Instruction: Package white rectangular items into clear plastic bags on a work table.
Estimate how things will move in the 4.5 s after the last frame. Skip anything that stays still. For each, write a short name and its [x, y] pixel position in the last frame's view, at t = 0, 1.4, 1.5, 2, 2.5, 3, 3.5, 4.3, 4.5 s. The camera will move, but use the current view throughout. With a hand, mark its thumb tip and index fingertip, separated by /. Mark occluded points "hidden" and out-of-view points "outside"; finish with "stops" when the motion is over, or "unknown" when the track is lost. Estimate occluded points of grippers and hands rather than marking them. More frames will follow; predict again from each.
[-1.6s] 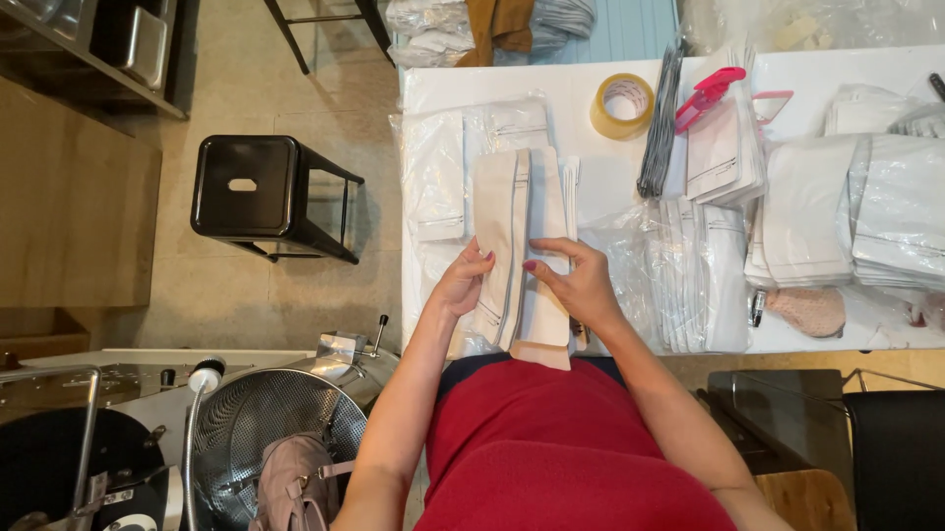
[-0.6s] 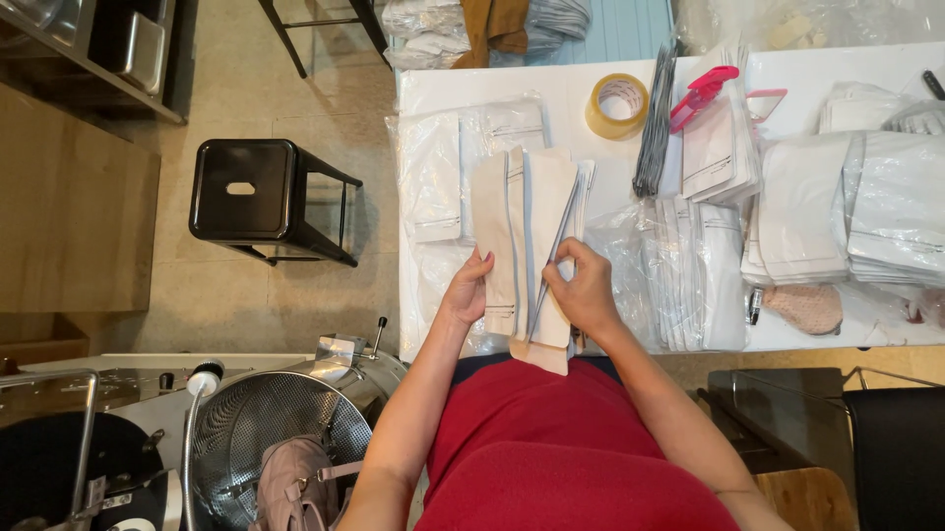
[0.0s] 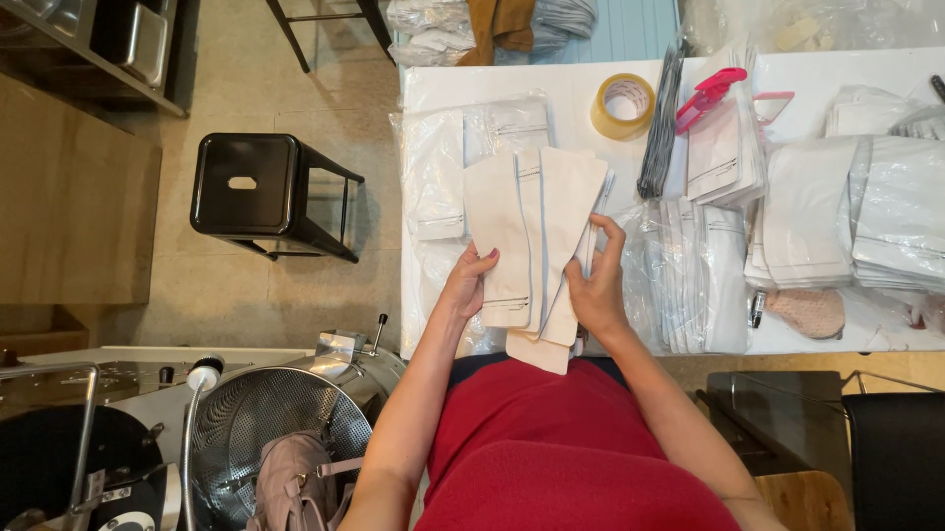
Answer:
stack of white flat pouches: [564, 251] [587, 121] [578, 121] [582, 134] [590, 145] stops
white flat pouch: [501, 239] [487, 229] [488, 229] [476, 234] [409, 244] [447, 233] [459, 242] stops
clear plastic bag: [461, 192] [461, 192] [461, 192] [461, 192] [461, 192] [493, 199] stops
left hand: [497, 250]/[496, 233] [481, 235]/[480, 224] [479, 235]/[478, 226] [467, 236]/[463, 226] [407, 251]/[398, 237] [437, 227]/[442, 226] [449, 232]/[455, 231] stops
right hand: [574, 260]/[592, 218] [594, 121]/[601, 47] [586, 126]/[601, 58] [575, 152]/[613, 92] [497, 313]/[493, 309] [496, 257]/[502, 199] [526, 239]/[504, 209] [517, 240]/[505, 204] [520, 232]/[501, 197]

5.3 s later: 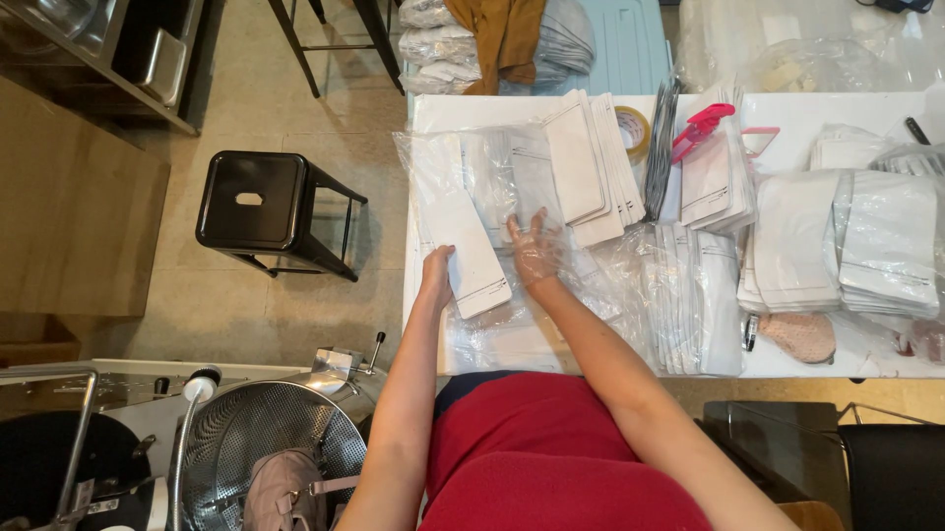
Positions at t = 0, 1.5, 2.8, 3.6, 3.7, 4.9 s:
white flat pouch: [470, 252] [462, 241] [468, 241] [495, 230] [487, 226] [474, 243]
thick stack of white flat pouches: [523, 192] [516, 204] [540, 282] [522, 255] [520, 251] [489, 258]
clear plastic bag: [493, 218] [488, 218] [477, 208] stops
left hand: [458, 244]/[456, 245] [454, 236]/[441, 233] [459, 236]/[447, 235] [461, 246]/[473, 227] [454, 237]/[477, 230] [498, 246]/[474, 232]
right hand: [525, 245]/[509, 215] [508, 261]/[522, 251] [542, 301]/[557, 306] [496, 249]/[498, 251] [489, 251]/[497, 249] [501, 260]/[496, 246]

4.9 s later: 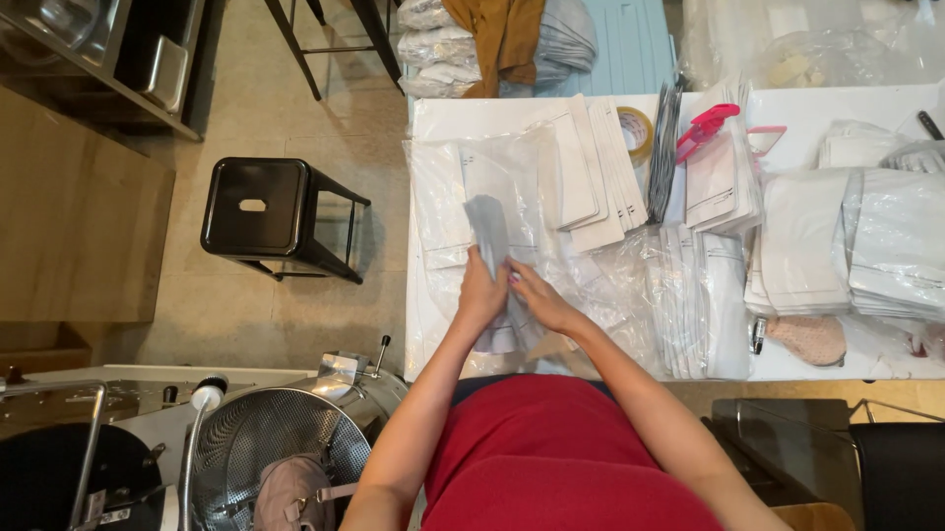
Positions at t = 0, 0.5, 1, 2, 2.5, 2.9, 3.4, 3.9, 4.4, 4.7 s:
white flat pouch: [481, 258] [502, 273] [500, 280] stops
thick stack of white flat pouches: [496, 271] [513, 286] stops
left hand: [506, 262]/[481, 247] [527, 271]/[499, 261] [539, 281]/[499, 258] [533, 280]/[498, 258] [528, 278]/[497, 258] [518, 271]/[497, 259] stops
right hand: [509, 276]/[503, 261] [531, 275]/[523, 270] [531, 290]/[525, 280] [555, 282]/[550, 261] [539, 289]/[540, 262] [525, 295]/[545, 260] [527, 296]/[549, 260] [542, 291]/[535, 266] [521, 304]/[534, 268] [524, 302]/[537, 268]

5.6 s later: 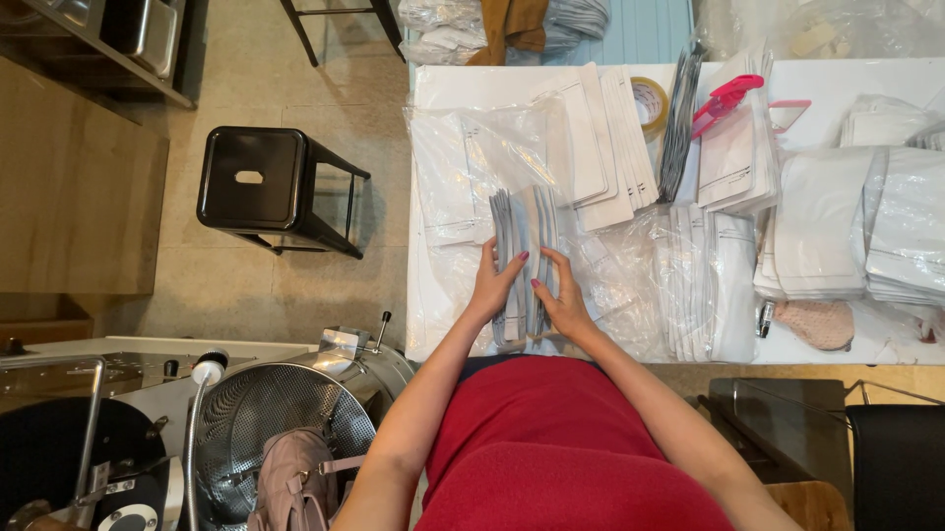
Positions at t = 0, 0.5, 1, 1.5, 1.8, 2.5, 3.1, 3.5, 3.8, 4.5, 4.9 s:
right hand: [533, 278]/[542, 246] [526, 278]/[527, 260] [534, 268]/[530, 260] [543, 268]/[542, 249] [559, 262]/[552, 246] [543, 269]/[536, 258] [533, 274]/[546, 253] [526, 281]/[537, 257] [531, 279]/[541, 255] [531, 277]/[540, 252] [514, 286]/[536, 249]

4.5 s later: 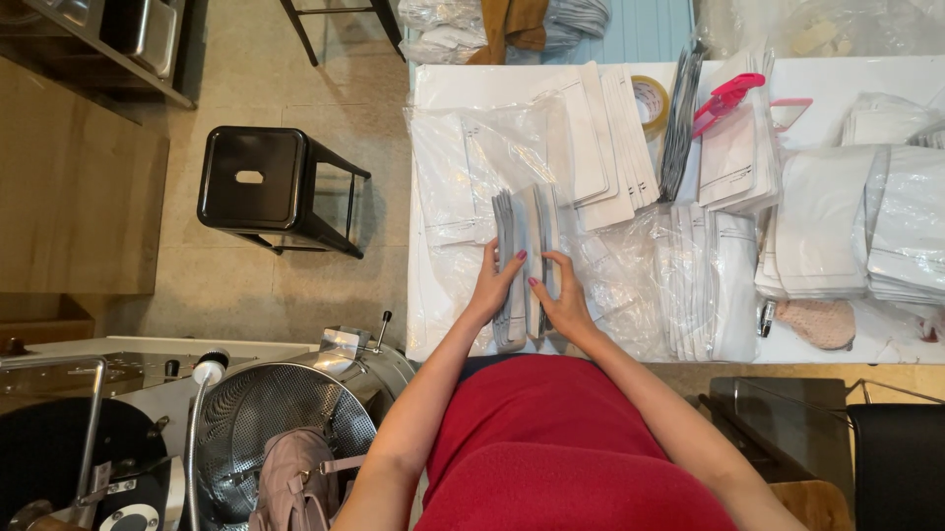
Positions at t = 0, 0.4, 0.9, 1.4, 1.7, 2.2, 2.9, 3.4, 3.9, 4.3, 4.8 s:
right hand: [532, 277]/[541, 252] [515, 286]/[537, 249] [532, 277]/[536, 249] [513, 285]/[528, 263] [531, 280]/[532, 262] [513, 284]/[532, 272] [512, 282]/[527, 267] [509, 281]/[532, 269] [527, 276]/[537, 259] [508, 283]/[530, 260] [533, 274]/[560, 238]

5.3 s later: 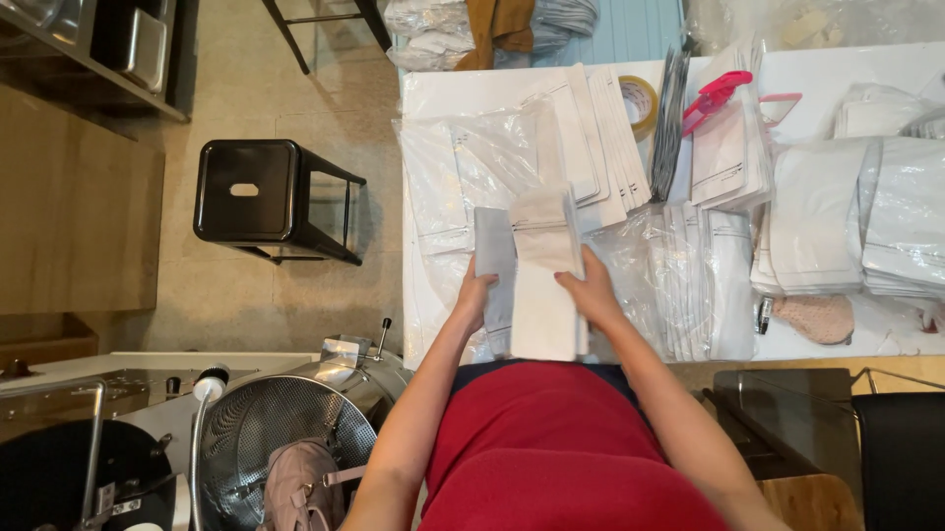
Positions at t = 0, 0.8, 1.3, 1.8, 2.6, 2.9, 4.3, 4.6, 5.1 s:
white flat pouch: [495, 277] [500, 282] [503, 284] [505, 284] [501, 286] [505, 288] [503, 264] stops
thick stack of white flat pouches: [548, 274] [828, 148] [799, 154] [778, 168] stops
left hand: [502, 278]/[482, 247] [497, 282]/[493, 255] [499, 281]/[494, 256] [501, 281]/[498, 259] [506, 281]/[492, 255] [508, 271]/[502, 257] [524, 278]/[515, 267] [509, 269]/[509, 264] [511, 278]/[513, 278]
right hand: [553, 276]/[561, 250] [862, 148]/[879, 131] [812, 145]/[839, 123] [764, 167]/[820, 142] [615, 258]/[606, 247] [545, 298]/[529, 291] [536, 282]/[532, 283] [526, 297]/[516, 284] [475, 207]/[524, 161]

